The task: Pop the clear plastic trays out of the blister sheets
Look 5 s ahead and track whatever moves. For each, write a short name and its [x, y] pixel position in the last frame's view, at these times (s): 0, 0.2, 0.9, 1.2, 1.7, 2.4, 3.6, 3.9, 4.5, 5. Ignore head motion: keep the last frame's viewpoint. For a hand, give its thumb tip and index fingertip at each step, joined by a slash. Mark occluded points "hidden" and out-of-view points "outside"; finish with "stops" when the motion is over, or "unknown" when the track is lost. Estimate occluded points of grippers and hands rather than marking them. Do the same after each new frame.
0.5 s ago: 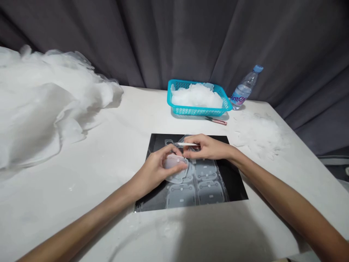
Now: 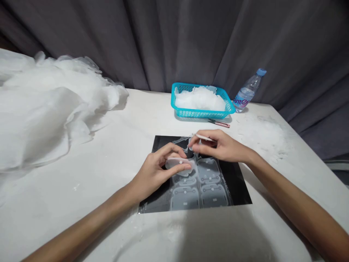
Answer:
white pen-shaped craft knife: [205, 138] [203, 149] [207, 150] [207, 150] [204, 151] hidden [213, 156] stops
left hand: [188, 166]/[184, 159] [188, 166]/[184, 161] [185, 167]/[184, 163] [185, 168]/[184, 165] [189, 165]/[182, 166] [181, 166]/[181, 165] [182, 163]/[187, 158] [181, 165]/[187, 160] [181, 153]/[179, 157] [194, 182]/[200, 165]
right hand: [192, 150]/[190, 149] [194, 171]/[193, 167] [195, 167]/[196, 163] [196, 164]/[197, 162] [196, 159]/[195, 155] [192, 163]/[189, 164] [218, 124]/[220, 125] [218, 125]/[218, 125] [191, 157]/[192, 159] [274, 119]/[277, 122]

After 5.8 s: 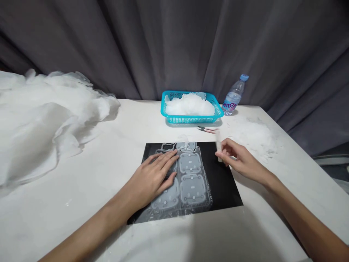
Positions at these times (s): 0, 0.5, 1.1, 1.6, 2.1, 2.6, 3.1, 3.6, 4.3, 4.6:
white pen-shaped craft knife: [219, 146] [222, 170] [221, 176] [221, 172] [219, 177] [219, 178] [225, 173] stops
left hand: [175, 173]/[181, 157] [191, 189]/[195, 166] [194, 184]/[194, 165] [194, 185]/[193, 163] [194, 185]/[193, 164] [194, 184]/[194, 164] [194, 184]/[194, 163] [193, 184]/[194, 163] stops
right hand: [217, 153]/[220, 155] [201, 172]/[203, 176] [201, 177]/[198, 177] [201, 174]/[197, 175] [199, 178]/[197, 179] [200, 178]/[196, 179] [207, 175]/[202, 176] [204, 177]/[199, 178] [209, 174]/[204, 177] [206, 176]/[202, 177]

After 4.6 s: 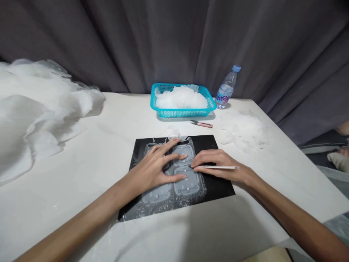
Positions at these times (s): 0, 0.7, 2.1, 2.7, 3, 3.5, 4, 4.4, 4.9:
white pen-shaped craft knife: [215, 167] [208, 178] [211, 145] [199, 158] [195, 160] [190, 160] [191, 153] [187, 158] [201, 161]
clear plastic blister sheet: [172, 168] [171, 171] [170, 178] [169, 178] [170, 177] [171, 178] [170, 178] [171, 173] [171, 173]
clear plastic tray: [183, 154] [183, 154] [171, 167] [171, 162] [166, 161] [168, 163] [171, 165] stops
left hand: [184, 177]/[185, 157] [186, 178]/[185, 147] [177, 160]/[177, 159] [176, 158]/[176, 153] [177, 162]/[174, 152] [177, 164]/[177, 155] [176, 157]/[172, 157] [175, 173]/[177, 182] [171, 165]/[175, 160]
right hand: [198, 170]/[194, 171] [187, 171]/[182, 165] [186, 142]/[175, 151] [181, 159]/[174, 152] [177, 159]/[173, 153] [185, 154]/[178, 153] [177, 156]/[177, 159] [184, 154]/[184, 157] [182, 161]/[182, 156]

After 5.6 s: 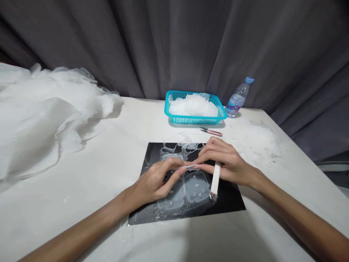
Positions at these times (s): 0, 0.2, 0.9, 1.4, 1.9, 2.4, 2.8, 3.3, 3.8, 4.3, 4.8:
white pen-shaped craft knife: [216, 178] [213, 175] [205, 178] [200, 181] [199, 181] [199, 182] [200, 188] [205, 178] [201, 189] [206, 143] [203, 180]
clear plastic blister sheet: [184, 179] [184, 179] [183, 179] [183, 185] [184, 182] [184, 183] [184, 184] [185, 184] [184, 181] [182, 177] [180, 188]
clear plastic tray: [189, 167] [192, 161] hidden hidden hidden hidden hidden hidden hidden hidden hidden
clear plastic tray: [172, 159] [172, 159] [172, 159] [172, 159] [172, 159] [172, 159] [172, 159] [172, 159] [172, 159] [181, 144] [169, 169]
left hand: [181, 172]/[185, 168] [181, 166]/[185, 161] [179, 172]/[179, 163] [171, 192]/[176, 176] [173, 195]/[177, 170] [173, 196]/[173, 169] [175, 196]/[174, 169] [173, 194]/[176, 169] [173, 192]/[174, 168] [172, 190]/[174, 147] [168, 154]/[169, 173]
right hand: [198, 169]/[194, 167] [199, 161]/[195, 161] [224, 101]/[218, 111] [179, 183]/[179, 184] [180, 185]/[177, 186] [182, 186]/[177, 186] [182, 187]/[176, 189] [187, 182]/[183, 182] [182, 185]/[176, 182] [191, 138]/[188, 142] [176, 189]/[164, 185]

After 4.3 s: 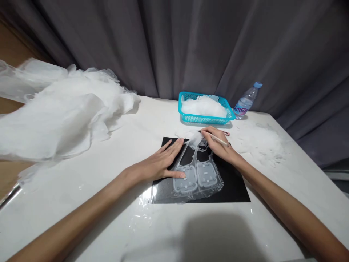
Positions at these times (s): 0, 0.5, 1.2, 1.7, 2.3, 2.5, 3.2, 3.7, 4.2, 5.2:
white pen-shaped craft knife: [215, 138] [215, 167] [191, 145] [184, 143] [197, 150] [198, 150] [210, 143] [217, 157] [218, 156] [233, 132]
clear plastic blister sheet: [195, 164] [195, 171] [195, 172] [196, 170] [199, 167] [199, 167] [200, 167] [200, 167] [200, 167] [189, 157]
clear plastic tray: [193, 138] [183, 158] [187, 163] [188, 168] [185, 164] [185, 162] [185, 157] [190, 155] [189, 155] hidden
left hand: [184, 177]/[186, 140] [183, 144]/[182, 162] [186, 158]/[184, 166] [187, 166]/[183, 176] [184, 154]/[182, 161] [184, 154]/[180, 161] [178, 154]/[181, 154] [179, 158]/[182, 155] [180, 161]/[182, 161] [181, 161]/[181, 155]
right hand: [202, 133]/[199, 137] [192, 172]/[181, 168] [181, 153]/[184, 156] [185, 145]/[185, 146] [184, 155]/[185, 155] [184, 153]/[188, 154] [194, 141]/[193, 139] [198, 154]/[201, 156] [199, 153]/[198, 153] [224, 118]/[211, 130]

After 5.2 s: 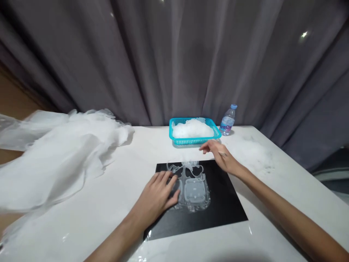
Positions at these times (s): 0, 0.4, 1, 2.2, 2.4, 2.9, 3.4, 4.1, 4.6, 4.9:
white pen-shaped craft knife: [220, 153] [231, 184] [231, 196] [229, 204] [231, 202] [234, 196] [230, 208] [230, 165] [227, 224] [227, 204]
clear plastic blister sheet: [184, 183] [187, 178] [189, 179] [190, 178] [190, 177] [190, 177] [189, 177] [190, 180] [188, 174] [188, 174]
clear plastic tray: [195, 191] [195, 191] [195, 191] [195, 191] [195, 191] [195, 191] [195, 191] [206, 164] [195, 192] [195, 197]
left hand: [178, 188]/[177, 181] [196, 233]/[206, 207] [200, 226]/[208, 202] [201, 229]/[207, 205] [200, 228]/[207, 203] [200, 227]/[208, 202] [199, 229]/[207, 204] [196, 228]/[206, 201] [194, 186]/[195, 186] [195, 187]/[195, 194]
right hand: [209, 142]/[202, 153] [212, 185]/[211, 189] [212, 200]/[210, 202] [211, 203]/[206, 205] [212, 201]/[208, 202] [216, 199]/[213, 202] [211, 202]/[206, 201] [215, 157]/[211, 159] [201, 224]/[189, 215] [210, 179]/[201, 182]

